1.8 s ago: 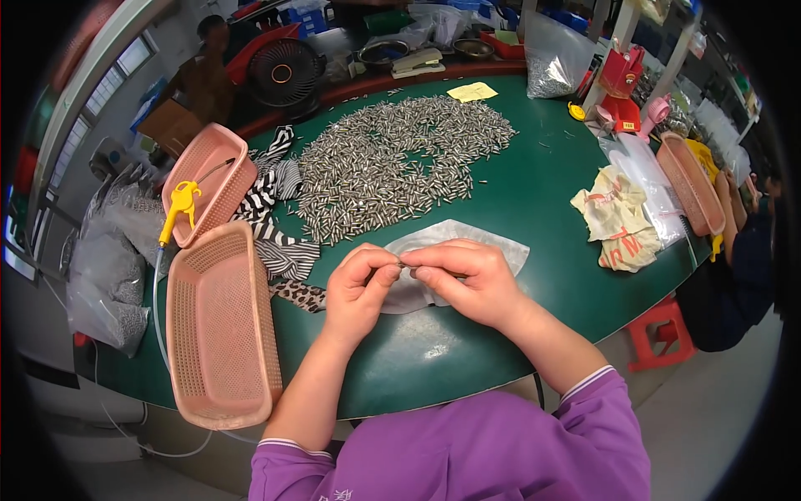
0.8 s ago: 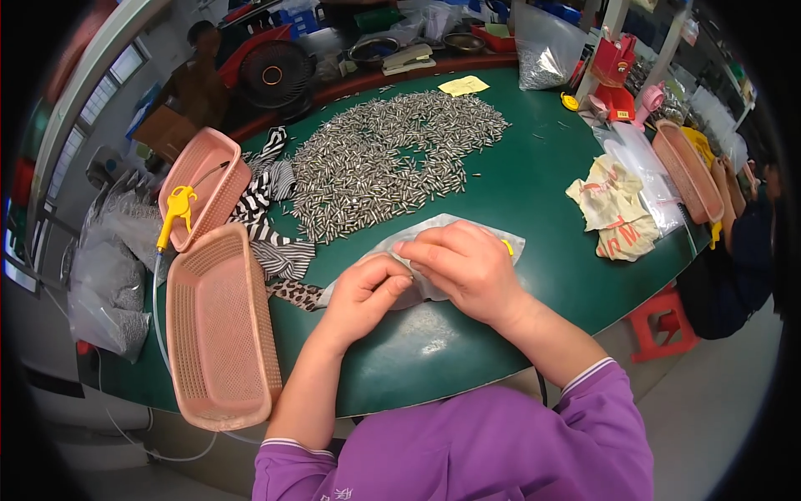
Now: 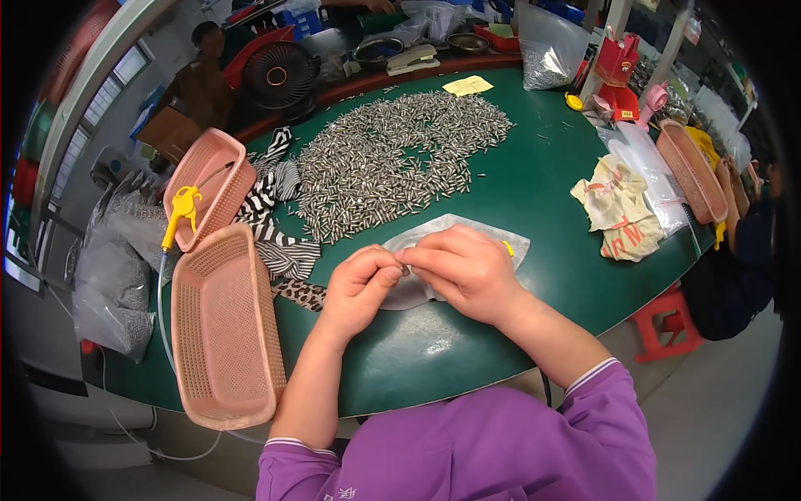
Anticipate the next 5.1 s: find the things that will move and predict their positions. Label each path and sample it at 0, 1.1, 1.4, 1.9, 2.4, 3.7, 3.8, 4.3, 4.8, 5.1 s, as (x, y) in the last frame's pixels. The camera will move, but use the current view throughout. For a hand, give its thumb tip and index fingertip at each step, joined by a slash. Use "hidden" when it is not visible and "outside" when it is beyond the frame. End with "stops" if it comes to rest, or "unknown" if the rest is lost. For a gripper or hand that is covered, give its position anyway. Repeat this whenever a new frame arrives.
left hand: (401, 271)/(400, 274) (403, 273)/(396, 269) (398, 267)/(389, 260) (400, 270)/(393, 265) (396, 268)/(386, 261) (398, 263)/(400, 259) (397, 263)/(399, 258) (395, 263)/(396, 261) (390, 258)/(398, 260) (387, 256)/(398, 263)

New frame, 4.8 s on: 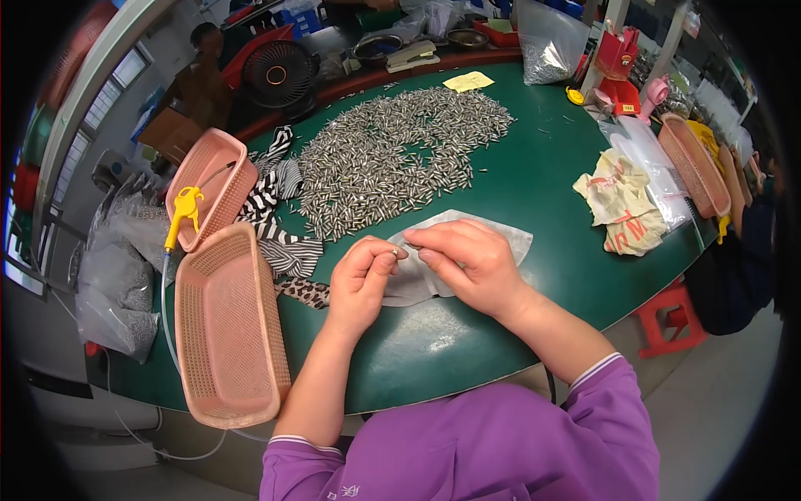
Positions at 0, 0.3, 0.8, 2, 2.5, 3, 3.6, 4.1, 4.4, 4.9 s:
yellow utility knife: hidden hidden hidden hidden hidden hidden (472, 215) (463, 199) (459, 195) (463, 187)
handful of small metal cylinders: (398, 252) (400, 253) (396, 258) (401, 257) (395, 257) (396, 253) (375, 251) (382, 260) (381, 257) (375, 248)
left hand: (392, 254)/(401, 256) (390, 252)/(400, 259) (391, 258)/(399, 269) (399, 263)/(397, 262) (395, 261)/(391, 255) (396, 262)/(392, 257) (364, 238)/(377, 238) (371, 234)/(386, 237) (381, 240)/(383, 226) (359, 219)/(379, 215)
right hand: (425, 251)/(414, 234) (420, 259)/(410, 244) (419, 266)/(406, 250) (422, 262)/(407, 245) (419, 267)/(406, 251) (423, 260)/(410, 246) (451, 214)/(450, 205) (429, 204)/(425, 195) (425, 203)/(428, 196) (453, 190)/(446, 177)

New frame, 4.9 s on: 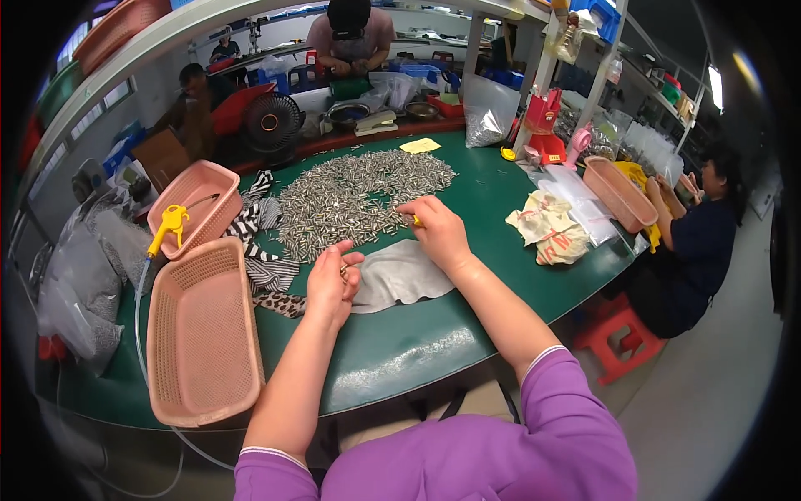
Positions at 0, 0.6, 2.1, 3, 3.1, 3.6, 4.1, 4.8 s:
yellow utility knife: (417, 220) (392, 245) hidden hidden hidden (454, 244) hidden hidden
handful of small metal cylinders: (344, 272) (362, 258) (366, 265) (374, 274) stops
left hand: (332, 244)/(348, 244) (356, 257)/(363, 250) (361, 270)/(358, 266) (367, 276)/(365, 273) stops
right hand: (409, 224)/(404, 212) (373, 253)/(377, 242) (390, 265)/(381, 258) (394, 275)/(380, 265) stops

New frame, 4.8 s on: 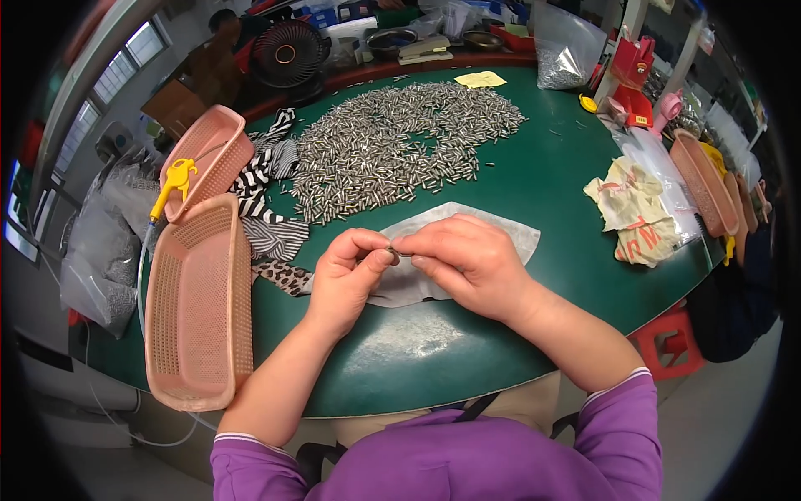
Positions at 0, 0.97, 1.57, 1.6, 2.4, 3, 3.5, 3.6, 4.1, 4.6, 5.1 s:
left hand: (386, 253)/(385, 247) (384, 251)/(395, 258) (385, 254)/(396, 264) (385, 253)/(395, 264) (388, 256)/(397, 265) (389, 254)/(388, 249) (395, 261)/(393, 259) (393, 258)/(389, 255) (393, 261)/(392, 257) stops
right hand: (421, 260)/(406, 244) (423, 260)/(404, 244) (425, 253)/(407, 240) (424, 254)/(407, 240) (426, 245)/(413, 230) (420, 260)/(406, 243) (426, 244)/(413, 228) (424, 249)/(411, 232) (421, 259)/(406, 242) stops

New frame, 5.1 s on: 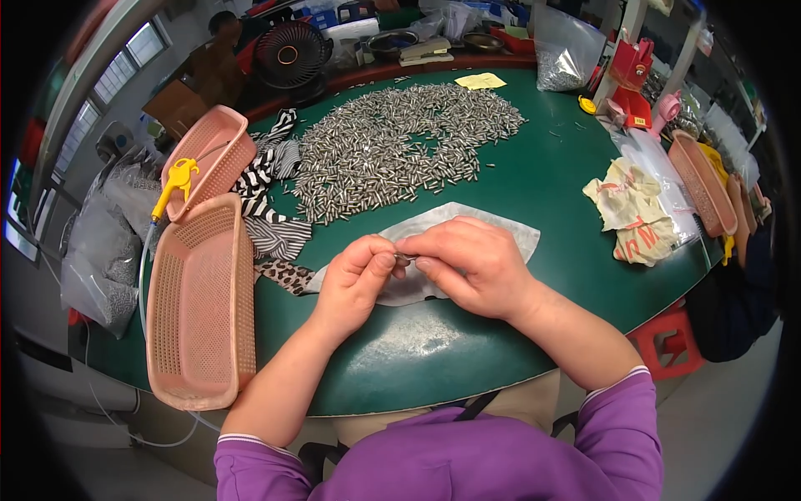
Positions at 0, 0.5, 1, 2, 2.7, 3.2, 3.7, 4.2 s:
yellow utility knife: hidden hidden (479, 190) (422, 241) (423, 259) hidden hidden hidden
handful of small metal cylinders: (400, 258) (403, 258) (395, 249) (385, 253) (393, 261) (404, 250) stops
left hand: (390, 254)/(400, 260) (391, 256)/(397, 265) (397, 255)/(400, 261) (395, 251)/(400, 237) (392, 257)/(390, 254) (396, 257)/(394, 248) (397, 255)/(401, 252) (399, 259)/(403, 260)
right hand: (423, 262)/(409, 246) (423, 262)/(407, 246) (461, 195)/(464, 185) (406, 253)/(402, 240) (407, 268)/(412, 254) (431, 256)/(413, 239) (427, 262)/(413, 246) (431, 254)/(417, 239)

